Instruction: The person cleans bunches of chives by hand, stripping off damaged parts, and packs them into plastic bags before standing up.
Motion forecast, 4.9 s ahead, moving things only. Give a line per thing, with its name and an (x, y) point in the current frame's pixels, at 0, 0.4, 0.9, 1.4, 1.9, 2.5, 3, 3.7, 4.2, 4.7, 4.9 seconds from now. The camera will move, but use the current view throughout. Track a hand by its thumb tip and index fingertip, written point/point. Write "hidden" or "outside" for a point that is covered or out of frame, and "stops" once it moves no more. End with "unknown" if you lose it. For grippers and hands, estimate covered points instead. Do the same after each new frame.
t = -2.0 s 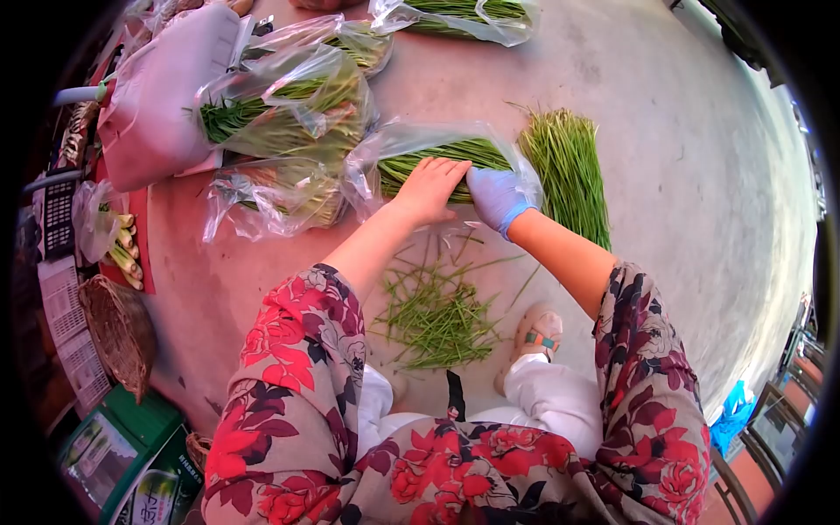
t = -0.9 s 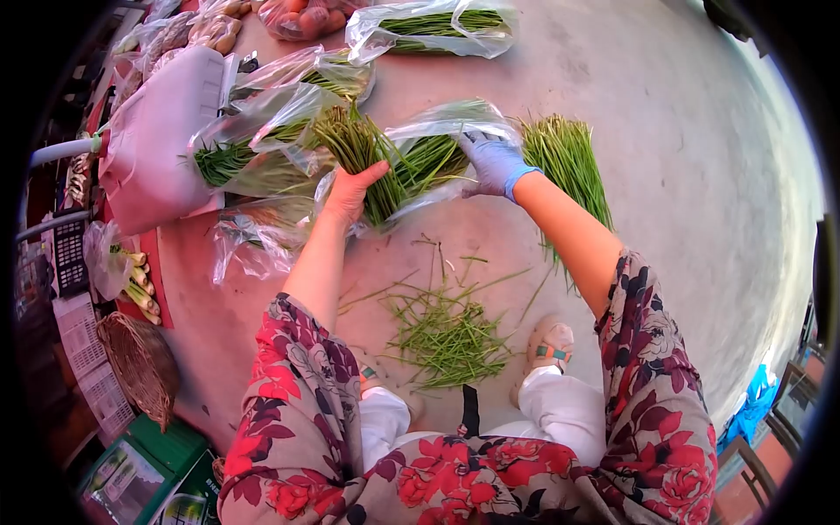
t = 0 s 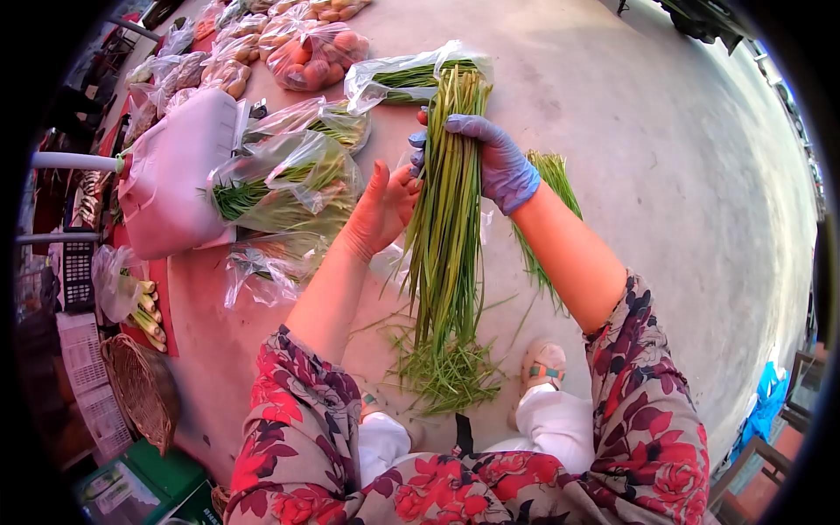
bunch of green chives: (449, 203) (417, 274) (350, 334) (358, 329) (363, 317) (370, 315) (374, 325) (373, 306) (359, 289) (351, 288) (364, 284)
left hand: (374, 158)/(435, 164) (398, 251)/(454, 256) (365, 335)/(380, 310) (367, 321)/(378, 317) (374, 330)/(386, 321) (391, 322)/(392, 313) (398, 339)/(403, 320) (382, 326)/(390, 321) (370, 305)/(377, 296) (366, 294)/(370, 287) (383, 298)/(381, 274)
right hand: (456, 121)/(421, 119) (439, 179)/(413, 177) (399, 241)/(412, 257) (387, 308)/(377, 303) (474, 155)/(465, 156) (400, 306)/(392, 297) (405, 303)/(400, 297) (486, 132)/(482, 135) (541, 147)/(526, 145) (470, 306)/(458, 303) (414, 326)/(408, 288)

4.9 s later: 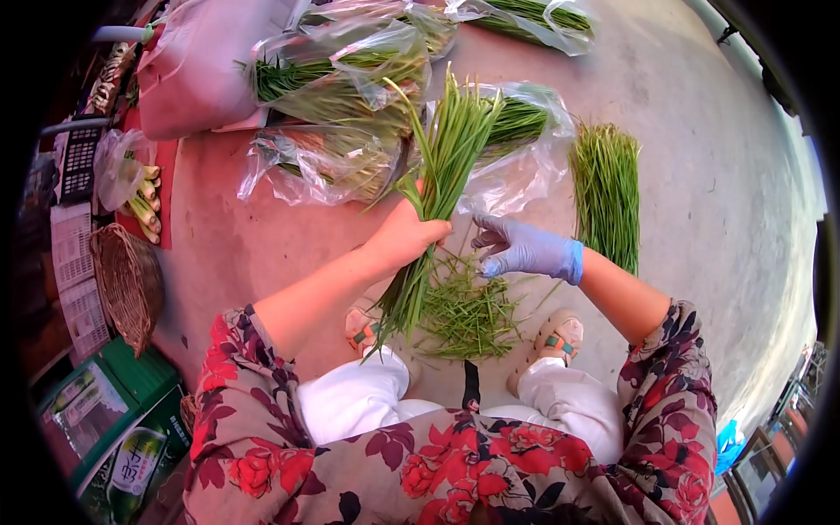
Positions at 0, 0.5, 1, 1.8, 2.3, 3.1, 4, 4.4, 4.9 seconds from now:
bunch of green chives: (430, 203) (465, 206) (466, 207) (445, 211) (443, 222) (438, 211) (419, 201) (431, 215) (430, 208)
left hand: (451, 227)/(453, 197) (429, 248)/(440, 175) (461, 238)/(423, 179) (424, 207)/(452, 214) (447, 226)/(474, 227) (458, 231)/(463, 218) (434, 223)/(438, 217) (452, 235)/(458, 222) (439, 237)/(446, 232)
right hand: (480, 268)/(470, 222) (485, 191)/(458, 183) (457, 190)/(446, 185) (473, 200)/(454, 183) (468, 201)/(448, 192) (479, 197)/(479, 206) (522, 244)/(522, 221) (461, 199)/(453, 190) (618, 60)/(608, 56)

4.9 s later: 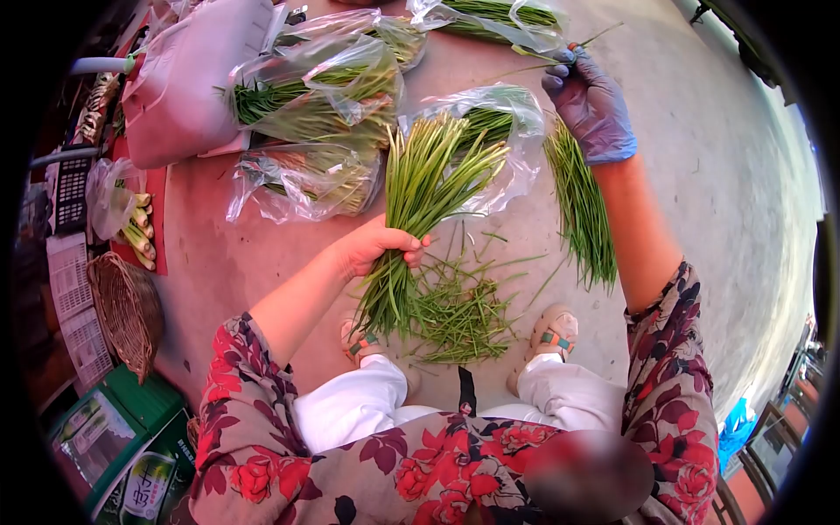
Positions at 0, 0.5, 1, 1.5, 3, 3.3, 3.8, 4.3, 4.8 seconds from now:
bunch of green chives: (409, 217) (410, 205) (494, 146) (609, 206) (606, 192) hidden hidden hidden hidden
clear plastic bag of chives: (488, 138) (488, 138) (488, 138) (488, 138) (488, 138) (527, 132) (460, 112) (471, 139) (474, 167)
left hand: (417, 244)/(425, 239) (423, 232)/(431, 229) (518, 210)/(522, 190) (632, 219)/(624, 208) (557, 177)/(556, 168) (454, 156)/(454, 153) (414, 131)/(390, 120) (475, 147)/(484, 134) (485, 192)/(497, 183)
right hand: (580, 49)/(569, 47) (470, 169)/(475, 175) (587, 271)/(564, 221) (627, 173)/(618, 167) (666, 170)/(658, 165) (582, 128)/(566, 118) (503, 109)/(492, 86) (498, 176)/(497, 147) (503, 184)/(494, 181)

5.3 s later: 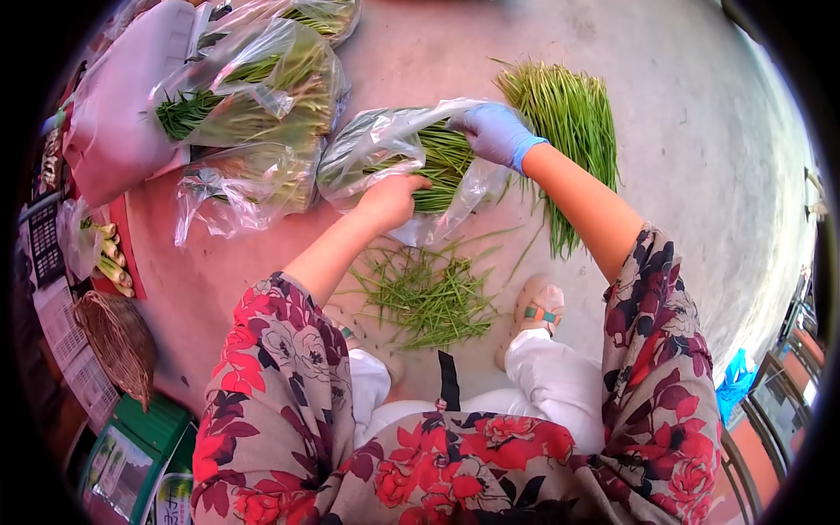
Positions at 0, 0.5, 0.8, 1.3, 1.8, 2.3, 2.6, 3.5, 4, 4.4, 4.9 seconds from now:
left hand: (407, 198)/(425, 184) (411, 150)/(418, 134) (409, 160)/(415, 145) (417, 162)/(415, 154) (435, 165)/(433, 147) (448, 166)/(466, 145) (451, 169)/(470, 144) (403, 144)/(412, 123) (406, 152)/(409, 139) (414, 171)/(416, 149) (413, 166)/(411, 150)
right hand: (470, 132)/(452, 127) (451, 174)/(459, 163) (458, 159)/(465, 156) (459, 168)/(465, 162) (480, 154)/(478, 152) (510, 147)/(501, 143) (518, 170)/(508, 170) (471, 280)/(463, 271) (457, 189)/(456, 190) (459, 131)/(463, 134) (439, 172)/(440, 169)

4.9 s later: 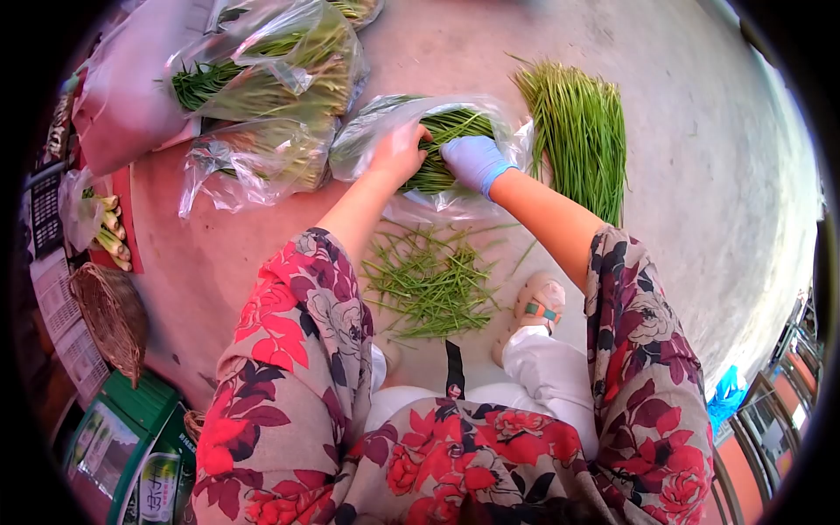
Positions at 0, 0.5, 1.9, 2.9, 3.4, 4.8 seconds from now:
left hand: (426, 153)/(425, 137) (421, 158)/(425, 140) (420, 77)/(412, 80) (436, 116)/(414, 86) (453, 196)/(463, 185) (433, 230)/(448, 225)
right hand: (451, 161)/(453, 159) (499, 122)/(494, 126) (459, 154)/(456, 140) (501, 163)/(493, 115) (490, 144)/(496, 131) (495, 148)/(500, 152)

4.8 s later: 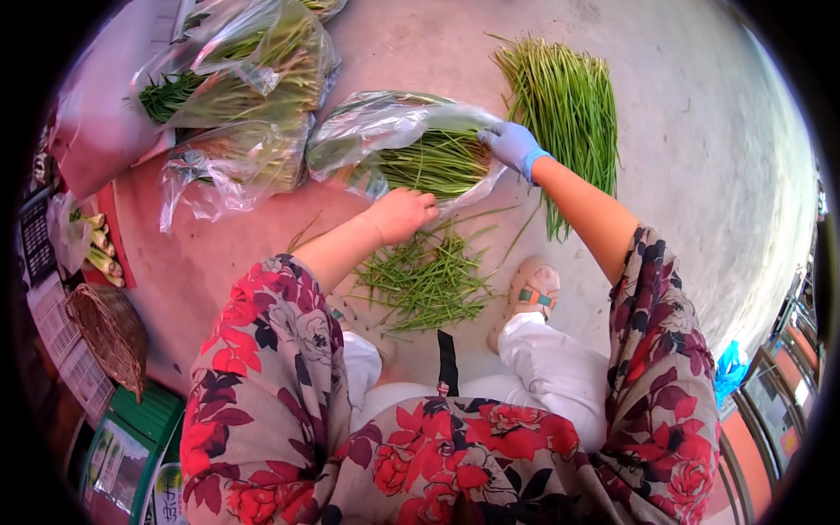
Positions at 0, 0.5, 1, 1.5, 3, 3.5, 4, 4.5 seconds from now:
left hand: (417, 222)/(432, 215) (384, 117)/(391, 82) (392, 126)/(400, 112) (395, 149)/(399, 133) (400, 122)/(398, 121) (401, 102)/(403, 110) (416, 143)/(410, 130) (411, 126)/(401, 109)
right hand: (476, 132)/(483, 135) (477, 165)/(482, 156) (476, 137)/(477, 124) (452, 154)/(454, 149) (457, 170)/(452, 167) (459, 170)/(452, 161) (446, 148)/(451, 145) (453, 138)/(456, 134)

